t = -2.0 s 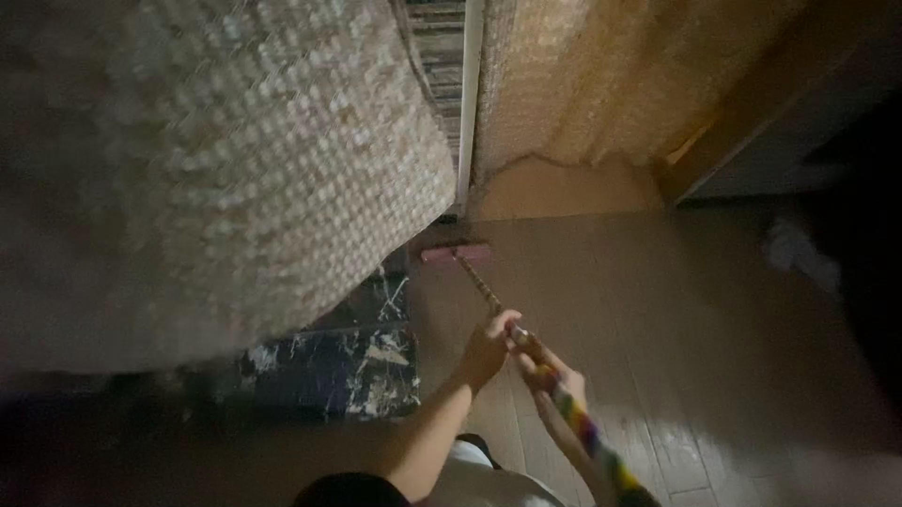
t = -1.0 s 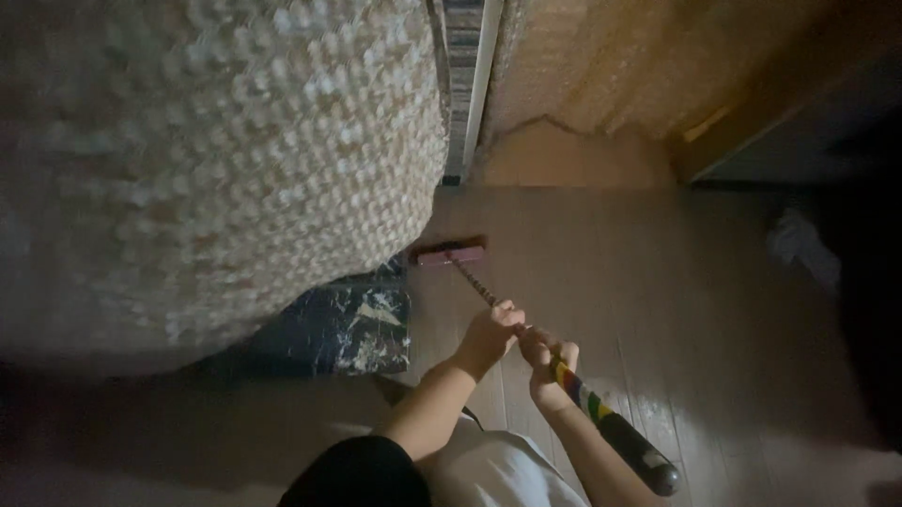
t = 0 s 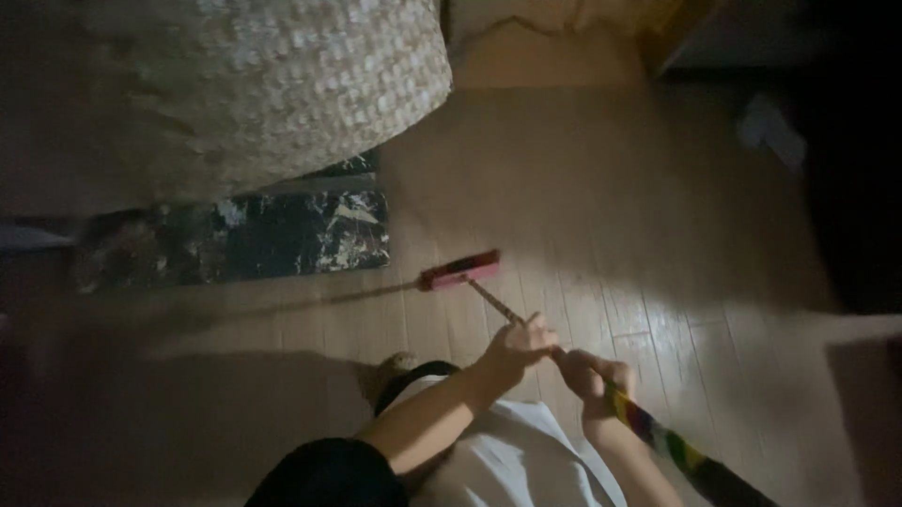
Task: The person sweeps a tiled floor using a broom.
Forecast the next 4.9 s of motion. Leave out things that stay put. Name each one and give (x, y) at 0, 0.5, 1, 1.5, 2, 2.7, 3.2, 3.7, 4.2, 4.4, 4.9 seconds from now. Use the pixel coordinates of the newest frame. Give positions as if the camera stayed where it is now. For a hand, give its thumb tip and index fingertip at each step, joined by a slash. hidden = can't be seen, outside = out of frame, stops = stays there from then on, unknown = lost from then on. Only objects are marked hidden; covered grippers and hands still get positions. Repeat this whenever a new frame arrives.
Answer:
red broom with multicolored striped handle: (557, 352) (607, 463) outside outside outside outside outside (536, 503) outside outside outside
left hand: (544, 344)/(568, 355) (578, 436)/(596, 422) (556, 481)/(568, 463) outside outside outside outside (515, 473)/(525, 448) (483, 505)/(484, 493) outside outside
right hand: (584, 362)/(571, 370) outside outside outside outside outside outside outside outside outside outside

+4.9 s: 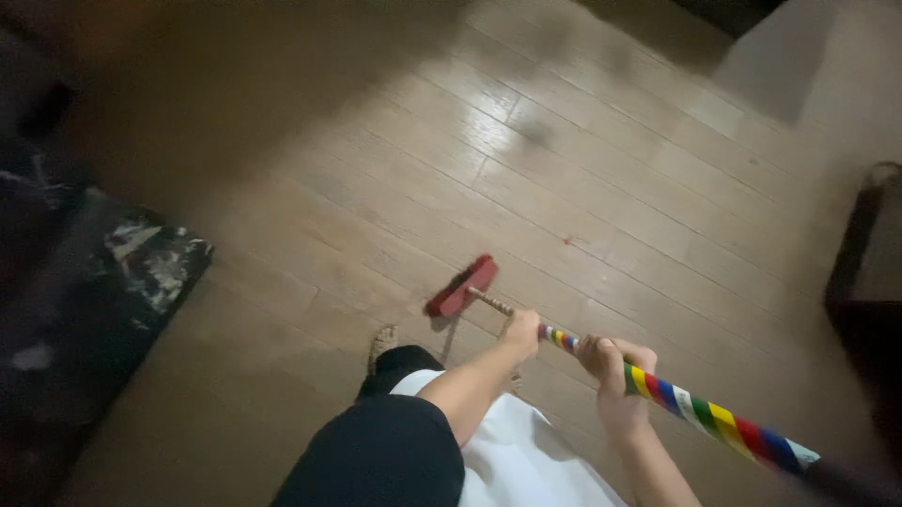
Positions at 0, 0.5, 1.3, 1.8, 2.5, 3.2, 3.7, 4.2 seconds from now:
red broom with multicolored striped handle: (554, 335) (575, 323) (643, 271) (640, 249) (655, 307) (651, 353) (650, 375) (498, 381)
left hand: (534, 331)/(530, 327) (558, 333)/(551, 317) (606, 306)/(612, 254) (608, 252)/(615, 230) (621, 307)/(623, 299) (614, 352)/(609, 343) (610, 357)/(614, 357) (476, 375)/(470, 363)
right hand: (602, 340)/(605, 374) (673, 343)/(656, 372) (800, 333)/(770, 362) (719, 276)/(696, 283) (732, 317)/(706, 342) (725, 359)/(703, 390) (741, 419)/(718, 446) (528, 422)/(541, 437)

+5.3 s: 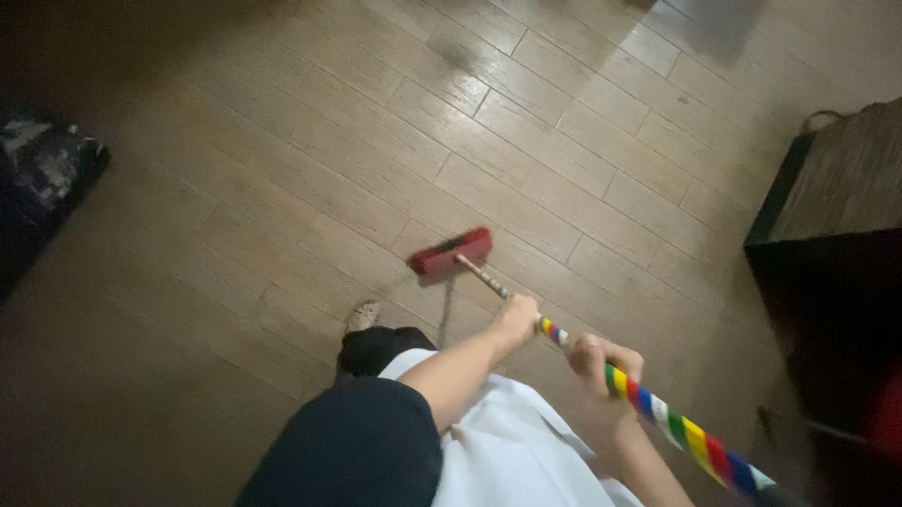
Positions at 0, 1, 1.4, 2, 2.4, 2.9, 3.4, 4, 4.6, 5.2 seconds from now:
red broom with multicolored striped handle: (551, 330) (606, 251) (602, 266) (602, 345) (591, 312) (493, 313) (534, 326) (597, 350) (633, 346) (517, 275)
left hand: (530, 316)/(528, 318) (439, 300)/(435, 292) (491, 307)/(493, 299) (535, 349)/(564, 331) (497, 322)/(501, 275) (482, 321)/(469, 283) (507, 323)/(505, 319) (568, 360)/(559, 350) (596, 351)/(597, 328) (499, 277)/(486, 278)
right hand: (587, 352)/(587, 380) (693, 283)/(668, 311) (671, 300)/(650, 328) (668, 396)/(650, 426) (686, 399)/(666, 421) (544, 347)/(539, 361) (598, 335)/(594, 370) (678, 361)/(669, 397) (748, 367)/(724, 401) (578, 287)/(569, 316)

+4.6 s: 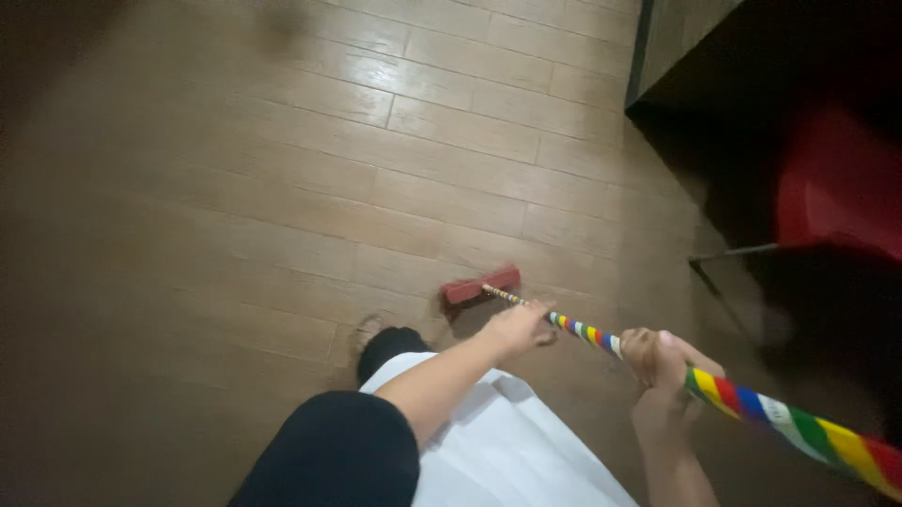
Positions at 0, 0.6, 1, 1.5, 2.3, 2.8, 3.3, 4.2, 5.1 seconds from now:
red broom with multicolored striped handle: (569, 325) (440, 298) (510, 323) (587, 366) (528, 303) (498, 259) (473, 302) (567, 347) (465, 302)
left hand: (550, 330)/(545, 305) (436, 294)/(426, 300) (493, 321)/(489, 319) (566, 369)/(558, 359) (493, 307)/(509, 263) (476, 262)/(473, 250) (460, 302)/(453, 294) (552, 350)/(548, 346) (460, 311)/(457, 280)
right hand: (656, 332)/(648, 374) (476, 310)/(485, 338) (577, 341)/(556, 375) (687, 395)/(665, 433) (595, 340)/(610, 363) (648, 283)/(629, 311) (515, 321)/(519, 346) (612, 351)/(613, 388) (506, 326)/(517, 349)

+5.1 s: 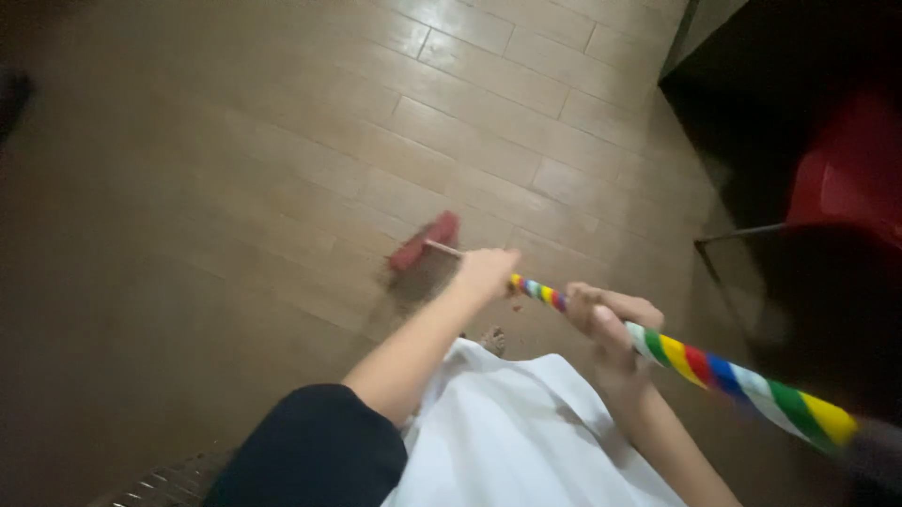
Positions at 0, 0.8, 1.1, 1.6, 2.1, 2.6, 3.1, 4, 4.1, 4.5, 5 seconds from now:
red broom with multicolored striped handle: (531, 287) (462, 335) (488, 330) (534, 325) (614, 376) (648, 296) (636, 323) (659, 438) (661, 432) (648, 377) (532, 366)
left hand: (508, 297)/(511, 266) (455, 336)/(446, 330) (477, 331)/(469, 322) (519, 324)/(512, 316) (587, 381)/(586, 369) (610, 290)/(609, 277) (621, 317)/(617, 307) (625, 429)/(623, 423) (626, 416)/(627, 411) (606, 354)/(607, 350) (507, 365)/(496, 354)
right hand: (609, 313)/(606, 339) (495, 355)/(506, 376) (526, 337)/(536, 363) (580, 334)/(589, 367) (681, 393)/(680, 431) (773, 345)/(747, 375) (689, 352)/(669, 356) (733, 476)/(709, 501) (736, 482)/(710, 504) (752, 461)/(724, 478) (605, 406)/(601, 433)

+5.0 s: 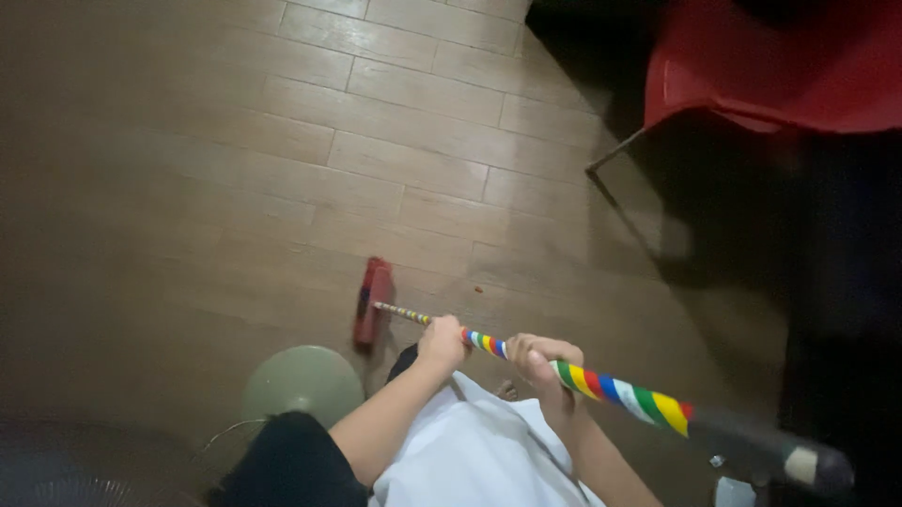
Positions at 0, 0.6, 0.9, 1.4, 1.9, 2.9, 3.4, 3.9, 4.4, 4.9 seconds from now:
red broom with multicolored striped handle: (479, 339) (521, 338) (568, 326) (712, 343) (731, 343) (528, 355) (511, 374) (615, 354) (752, 375) (739, 346)
left hand: (466, 346)/(454, 338) (498, 343)/(493, 332) (537, 329)/(530, 316) (657, 337)/(653, 328) (678, 344)/(672, 314) (495, 320)/(492, 329) (497, 349)/(485, 357) (590, 355)/(576, 342) (706, 377)/(690, 357) (669, 360)/(672, 314)
right hand: (533, 356)/(538, 384) (590, 348)/(594, 382) (658, 336)/(650, 375) (862, 356)/(843, 401) outside (670, 415)/(657, 433) (583, 410)/(586, 424) (719, 386)/(719, 409) outside outside

